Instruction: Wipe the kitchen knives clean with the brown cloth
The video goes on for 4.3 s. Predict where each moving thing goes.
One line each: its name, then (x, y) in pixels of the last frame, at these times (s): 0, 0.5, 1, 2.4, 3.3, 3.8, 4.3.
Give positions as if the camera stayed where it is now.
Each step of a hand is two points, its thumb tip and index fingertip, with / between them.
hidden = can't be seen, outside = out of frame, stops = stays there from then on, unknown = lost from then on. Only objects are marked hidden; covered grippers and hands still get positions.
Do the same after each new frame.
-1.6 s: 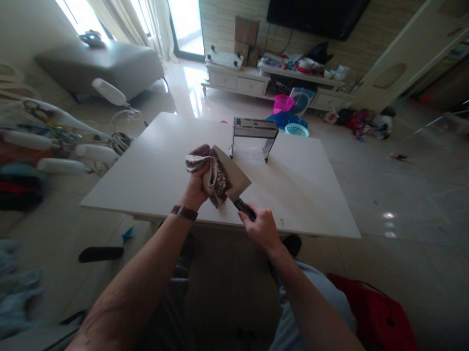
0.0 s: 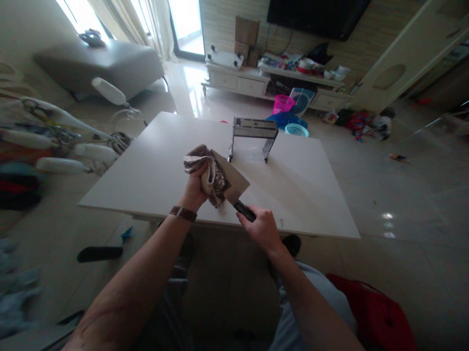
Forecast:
steel cleaver with black handle: (232, 181) (232, 180) (225, 183) (237, 174) (242, 170) (235, 174) (242, 170)
brown patterned cloth: (207, 174) (209, 174) (190, 168) (226, 181) (237, 189) (219, 177) (238, 191)
left hand: (209, 161)/(215, 159) (211, 162)/(216, 161) (190, 155)/(196, 154) (228, 170)/(231, 171) (241, 180)/(239, 178) (224, 169)/(223, 166) (245, 185)/(241, 180)
right hand: (238, 214)/(239, 217) (237, 213)/(239, 216) (235, 215)/(236, 213) (239, 207)/(241, 204) (247, 213)/(244, 209) (245, 212)/(241, 212) (246, 211)/(245, 209)

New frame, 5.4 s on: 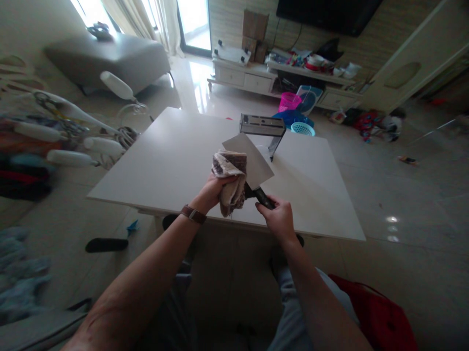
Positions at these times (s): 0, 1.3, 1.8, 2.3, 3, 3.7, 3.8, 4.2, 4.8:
steel cleaver with black handle: (251, 167) (267, 165) (266, 168) (265, 169) (242, 169) (240, 185) (243, 188) (252, 190) (289, 102)
brown patterned cloth: (230, 180) (194, 179) (183, 179) (189, 183) (185, 181) stops
left hand: (240, 176)/(235, 167) (169, 163)/(189, 160) (158, 169)/(181, 165) (182, 181)/(169, 177) (249, 187)/(246, 195) (238, 189)/(235, 193) (241, 192)/(239, 196) (249, 189)/(247, 195) (238, 193)/(237, 191)
right hand: (256, 203)/(256, 200) (266, 201)/(267, 204) (265, 202)/(265, 205) (265, 203)/(266, 207) (244, 203)/(244, 201) (255, 200)/(250, 189) (256, 199)/(250, 192) (262, 196)/(254, 195) (294, 98)/(300, 103)

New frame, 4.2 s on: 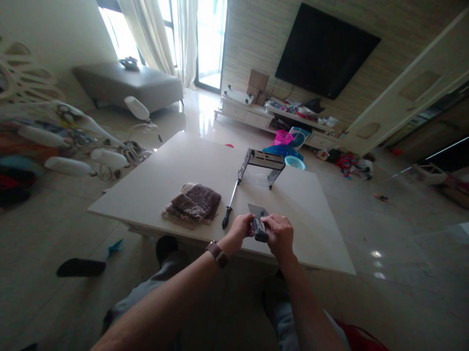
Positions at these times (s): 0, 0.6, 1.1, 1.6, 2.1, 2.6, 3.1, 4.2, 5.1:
steel cleaver with black handle: (258, 216) (294, 151) (288, 147) (283, 152) (270, 167) (254, 174) stops
honing steel with black handle: (231, 204) (231, 204) (231, 204) (235, 201) (233, 194) (237, 189) (242, 195) (229, 183) (212, 172)
slotted metal knife rack: (262, 167) (262, 167) (262, 167) (262, 167) (262, 167) (262, 167) (262, 167) (261, 167) (250, 171)
left hand: (255, 216)/(253, 221) (243, 218)/(241, 216) (231, 230)/(231, 228) (240, 216)/(238, 211) (239, 203)/(240, 204) (238, 197)/(240, 203) (247, 197)/(248, 196) (231, 184)/(226, 185) (211, 170)/(205, 173)
right hand: (266, 223)/(259, 222) (296, 147)/(300, 149) (290, 139)/(295, 143) (281, 151)/(285, 151) (275, 161)/(275, 161) (251, 194)/(247, 186) (242, 194)/(235, 189) (275, 171)/(275, 158) (264, 202)/(277, 188)

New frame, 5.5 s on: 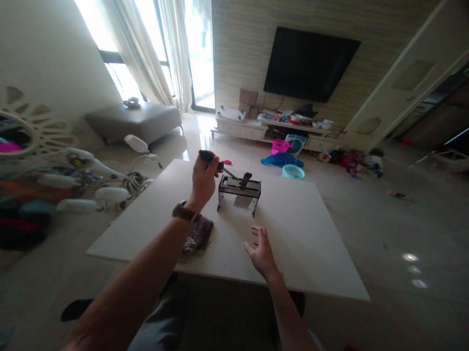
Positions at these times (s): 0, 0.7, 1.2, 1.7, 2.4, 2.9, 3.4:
steel cleaver with black handle: (243, 196) (243, 196) (243, 196) (243, 196) (243, 196) (245, 194) (251, 155)
honing steel with black handle: (221, 168) (242, 162) (242, 181) stops
left hand: (219, 155)/(215, 159) (247, 151)/(246, 152) (248, 170)/(246, 175) (221, 208)/(223, 211) (240, 175)/(249, 167) (249, 174)/(249, 171) (225, 122)/(223, 128)
right hand: (246, 244)/(250, 229) (250, 251)/(250, 241) (254, 257)/(252, 247) (251, 251)/(248, 259) (252, 258)/(249, 252) (252, 259)/(248, 254) (248, 254)/(245, 251)

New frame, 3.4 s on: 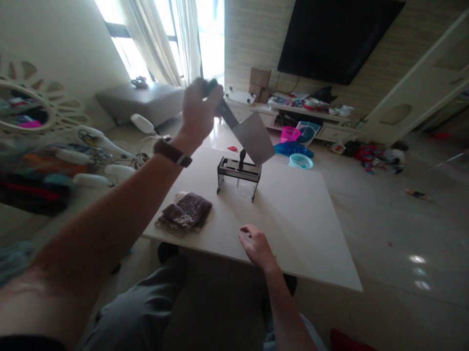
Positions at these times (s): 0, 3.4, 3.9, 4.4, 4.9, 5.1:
steel cleaver with black handle: (249, 134) (248, 209) (251, 207) (239, 210) (252, 208) (248, 207)
brown patterned cloth: (185, 213) hidden (232, 212) (215, 211) (227, 206) (224, 208)
right hand: (240, 235)/(238, 233) (246, 229)/(247, 236) (246, 238)/(245, 234) (243, 238)/(243, 241) (245, 229)/(244, 226) (243, 232)/(243, 230)

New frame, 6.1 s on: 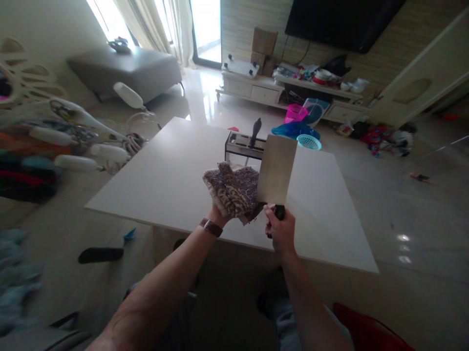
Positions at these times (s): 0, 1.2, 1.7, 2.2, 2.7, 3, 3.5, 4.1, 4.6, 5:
steel cleaver with black handle: (276, 175) (279, 173) (294, 173) (266, 177) (285, 172) (270, 176) (295, 171) (263, 175) (265, 179) (265, 180)
brown patterned cloth: (234, 191) (244, 195) (252, 195) (242, 195) (245, 187) (237, 184) (242, 178) (243, 193) (235, 181) (239, 181)
left hand: (225, 173)/(242, 170) (228, 175)/(255, 176) (243, 193)/(251, 186) (243, 190)/(251, 183) (236, 187)/(243, 176) (229, 182)/(237, 173) (224, 181)/(234, 173) (236, 185)/(244, 177) (221, 173)/(237, 169) (241, 184)/(245, 176)
right hand: (265, 206)/(268, 210) (264, 208)/(274, 216) (272, 203)/(278, 216) (260, 214)/(267, 217) (281, 204)/(274, 206) (278, 203)/(272, 209) (291, 202)/(282, 206) (271, 205)/(268, 214) stops

